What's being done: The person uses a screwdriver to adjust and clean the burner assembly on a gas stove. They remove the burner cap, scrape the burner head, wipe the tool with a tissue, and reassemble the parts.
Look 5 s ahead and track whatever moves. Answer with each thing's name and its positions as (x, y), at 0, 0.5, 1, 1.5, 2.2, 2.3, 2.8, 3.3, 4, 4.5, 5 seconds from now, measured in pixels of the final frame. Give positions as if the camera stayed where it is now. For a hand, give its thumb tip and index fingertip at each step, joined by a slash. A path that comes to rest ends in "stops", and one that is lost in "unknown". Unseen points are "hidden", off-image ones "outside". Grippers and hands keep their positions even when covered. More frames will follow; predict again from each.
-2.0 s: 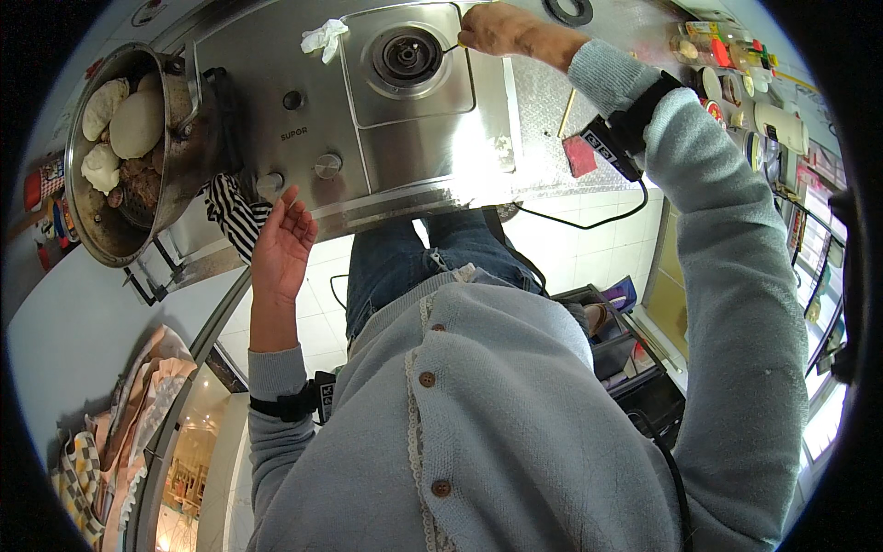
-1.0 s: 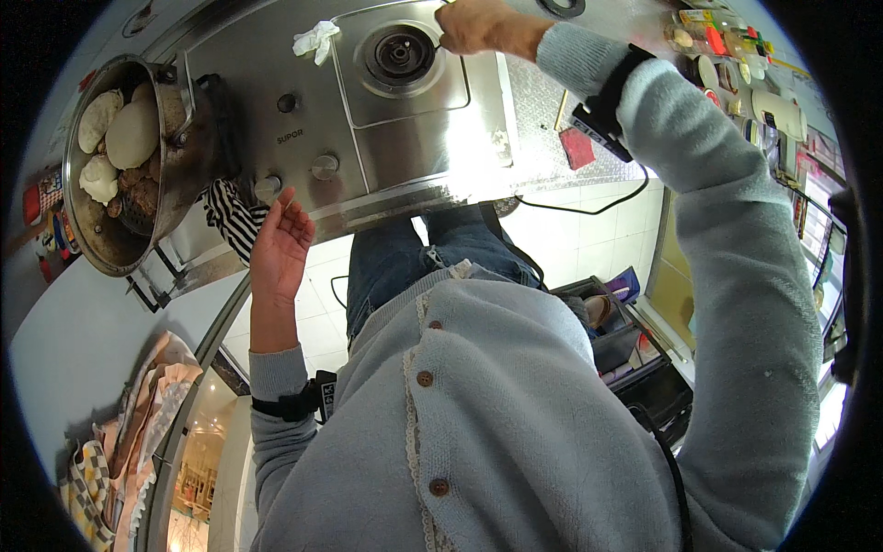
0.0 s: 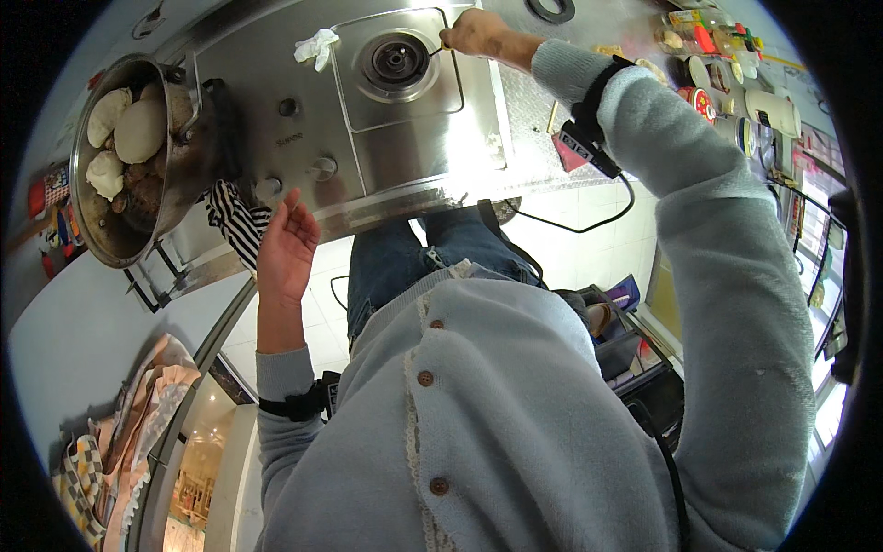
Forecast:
left hand: (278, 207)/(294, 192) (283, 212)/(298, 199) (282, 203)/(297, 190) (282, 196)/(298, 183) (279, 200)/(295, 189) (279, 199)/(295, 188) (287, 198)/(302, 185) (282, 206)/(297, 192) (279, 192)/(295, 179) (279, 182)/(296, 170) (277, 182)/(295, 170)
right hand: (440, 37)/(458, 37) (452, 39)/(466, 55) (444, 53)/(449, 51) (445, 45)/(454, 48) (452, 53)/(449, 35) (459, 52)/(447, 39) (446, 53)/(466, 47) (450, 40)/(460, 47) (457, 33)/(459, 49) (442, 47)/(459, 47) (455, 47)/(458, 41)

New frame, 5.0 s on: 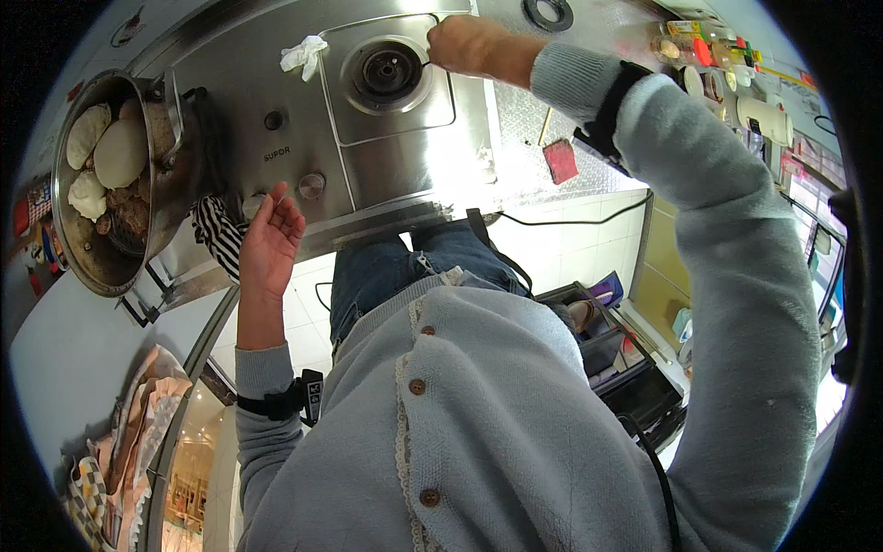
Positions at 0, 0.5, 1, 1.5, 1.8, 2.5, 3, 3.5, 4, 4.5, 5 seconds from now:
yellow and black screwdriver: (429, 62) (430, 58) (424, 62) (444, 54) (450, 61) (441, 54) (411, 56) (412, 49) (414, 47) (419, 50) (424, 52)
left hand: (264, 200)/(282, 186) (264, 203)/(280, 188) (263, 206)/(279, 191) (250, 219)/(264, 202) (252, 206)/(268, 189) (263, 203)/(280, 188) (432, 62)/(414, 35) (437, 55)/(429, 38) (434, 60)/(430, 43) (433, 57)/(437, 39) (445, 68)/(443, 54)
right hand: (448, 55)/(451, 48) (438, 52)/(449, 50) (436, 53)/(448, 50) (444, 38)/(458, 31) (445, 62)/(462, 70) (447, 55)/(459, 50) (409, 53)/(421, 48) (435, 52)/(441, 49) (428, 59)/(434, 61) (430, 51)/(440, 52) (430, 61)/(449, 65)

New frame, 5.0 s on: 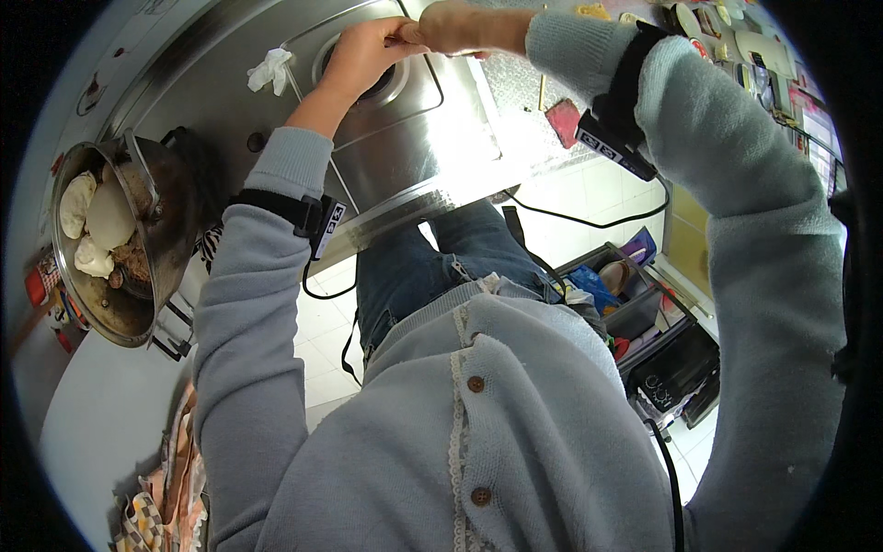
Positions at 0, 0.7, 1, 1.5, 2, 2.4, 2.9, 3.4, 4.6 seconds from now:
yellow and black screwdriver: (396, 37) (397, 39) (401, 42) (413, 48) (421, 43) (420, 43) (418, 42) (427, 42) (564, 58)
left hand: (419, 49)/(414, 35) (414, 47)/(411, 35) (411, 53)/(411, 37) (394, 49)/(396, 23) (380, 48)/(394, 50) (395, 42)/(422, 34) (415, 46)/(423, 44) (428, 56)/(449, 52) (520, 117)/(519, 110)
right hand: (404, 45)/(426, 45) (421, 45)/(427, 46) (424, 54)/(429, 54) (422, 58)/(440, 48) (426, 42)/(445, 55) (431, 62)/(433, 51) (415, 55)/(438, 52) (419, 49)/(447, 49) (570, 70)/(568, 73)

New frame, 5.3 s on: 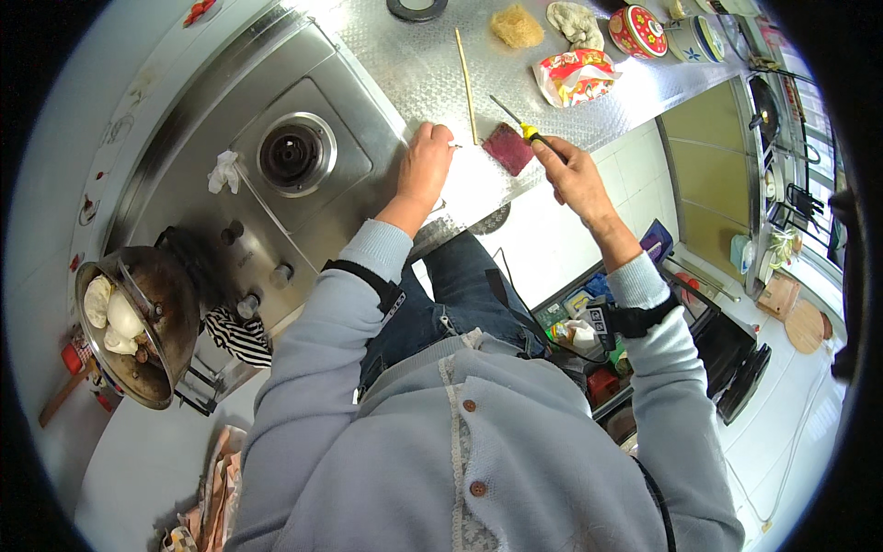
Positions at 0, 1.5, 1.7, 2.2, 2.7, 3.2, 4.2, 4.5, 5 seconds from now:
yellow and black screwdriver: (530, 134) (342, 175) (331, 176) (307, 172) (272, 126) (257, 119) (252, 112) (276, 101) (290, 95)
small metal screw: (455, 146) (275, 172) (268, 177) (266, 174) hidden hidden hidden hidden hidden
left hand: (452, 148)/(448, 141) (279, 158)/(291, 149) (275, 163)/(286, 153) (273, 163)/(284, 155) (282, 135)/(291, 121) (289, 128)/(292, 111) (277, 140)/(269, 137) (274, 136)/(271, 130) (276, 139)/(268, 112)
right hand: (535, 145)/(532, 153) (357, 197)/(361, 165) (343, 197)/(350, 166) (319, 188)/(320, 158) (271, 128)/(286, 109) (249, 117)/(269, 99) (248, 110)/(265, 95) (274, 100)/(288, 83) (292, 93)/(307, 78)

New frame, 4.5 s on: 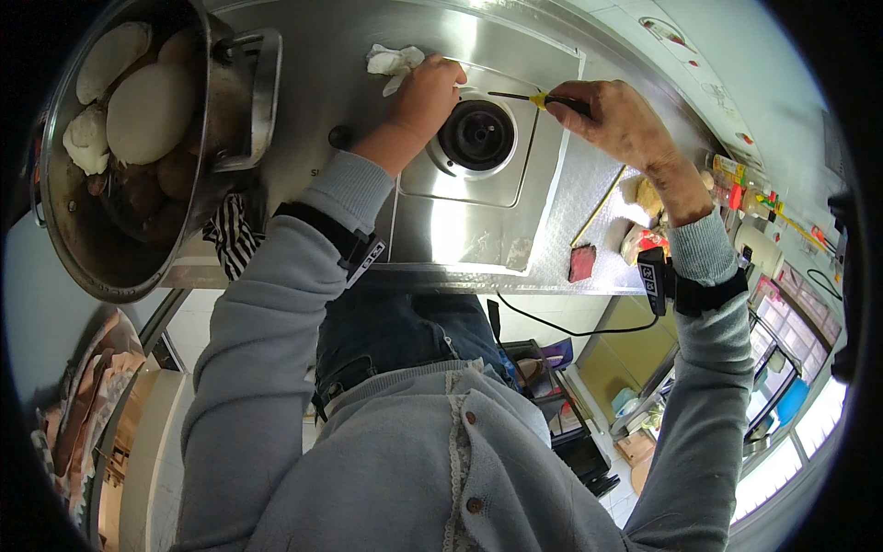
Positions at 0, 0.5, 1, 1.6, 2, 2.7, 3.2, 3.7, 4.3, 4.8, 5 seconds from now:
yellow and black screwdriver: (539, 99) (556, 113) (560, 118) (564, 104) (497, 82) (447, 113) (577, 157) (607, 203) (616, 205) (602, 256) (613, 262)
crumpled white tissue: (393, 63) (393, 63) (393, 63) (393, 63) (393, 63) (422, 124) (523, 154) (571, 198) (589, 215) (600, 215) (609, 232)
left hand: (449, 87)/(455, 79) (453, 93)/(483, 72) (451, 89)/(487, 74) (458, 83)/(465, 53) (402, 113)/(391, 91) (412, 117)/(413, 93) (502, 165)/(496, 151) (561, 207)/(558, 184) (574, 225)/(577, 217) (572, 217)/(574, 200) (579, 228)/(591, 206)
right hand: (553, 106)/(557, 98) (570, 123)/(573, 116) (574, 129)/(580, 124) (576, 121)/(582, 114) (484, 99)/(492, 85) (434, 130)/(440, 110) (535, 157)/(532, 152) (564, 210)/(573, 195) (593, 216)/(587, 215) (579, 245)/(602, 233) (585, 250)/(606, 241)

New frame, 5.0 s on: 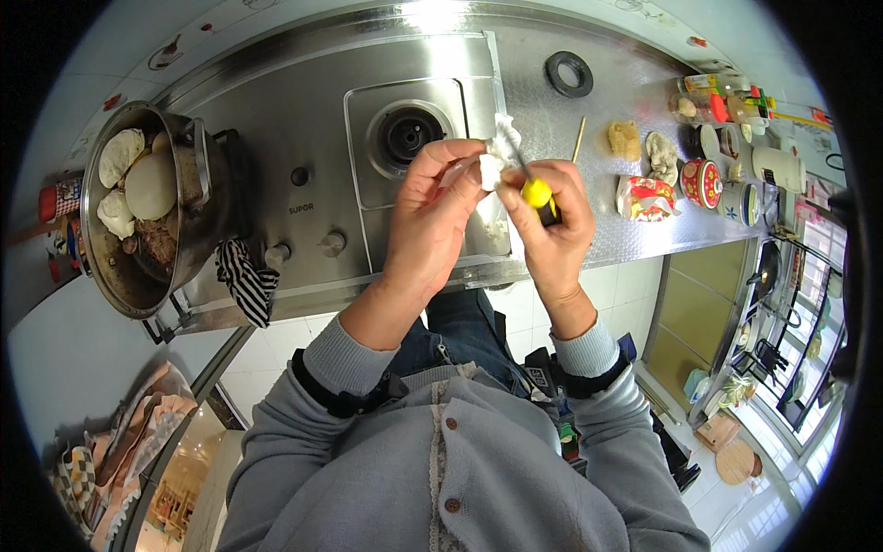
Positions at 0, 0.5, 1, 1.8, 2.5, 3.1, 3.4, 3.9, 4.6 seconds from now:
yellow and black screwdriver: (535, 193) (540, 150) (540, 156) (539, 161) (537, 154) (520, 151) (507, 151) (500, 162) (495, 167)
crumpled white tissue: (495, 159) (501, 171) (491, 171) (481, 177) (487, 195) (460, 147) (460, 156) (454, 166) (457, 169)
small metal screw: hidden hidden hidden (511, 174) (496, 164) (483, 157) (478, 163) hidden hidden
left hand: (471, 170)/(476, 146) (486, 183)/(483, 160) (481, 178)/(487, 170) (489, 187)/(488, 172) (490, 204)/(486, 195) (463, 164)/(469, 154) (462, 168)/(462, 157) (464, 174)/(463, 154) (450, 169)/(456, 153)
right hand: (499, 192)/(516, 174) (517, 174)/(516, 167) (511, 178)/(515, 167) (505, 189)/(515, 173) (510, 189)/(512, 182) (501, 164)/(509, 150) (491, 175)/(500, 164) (487, 179)/(501, 165) (493, 186)/(500, 168)

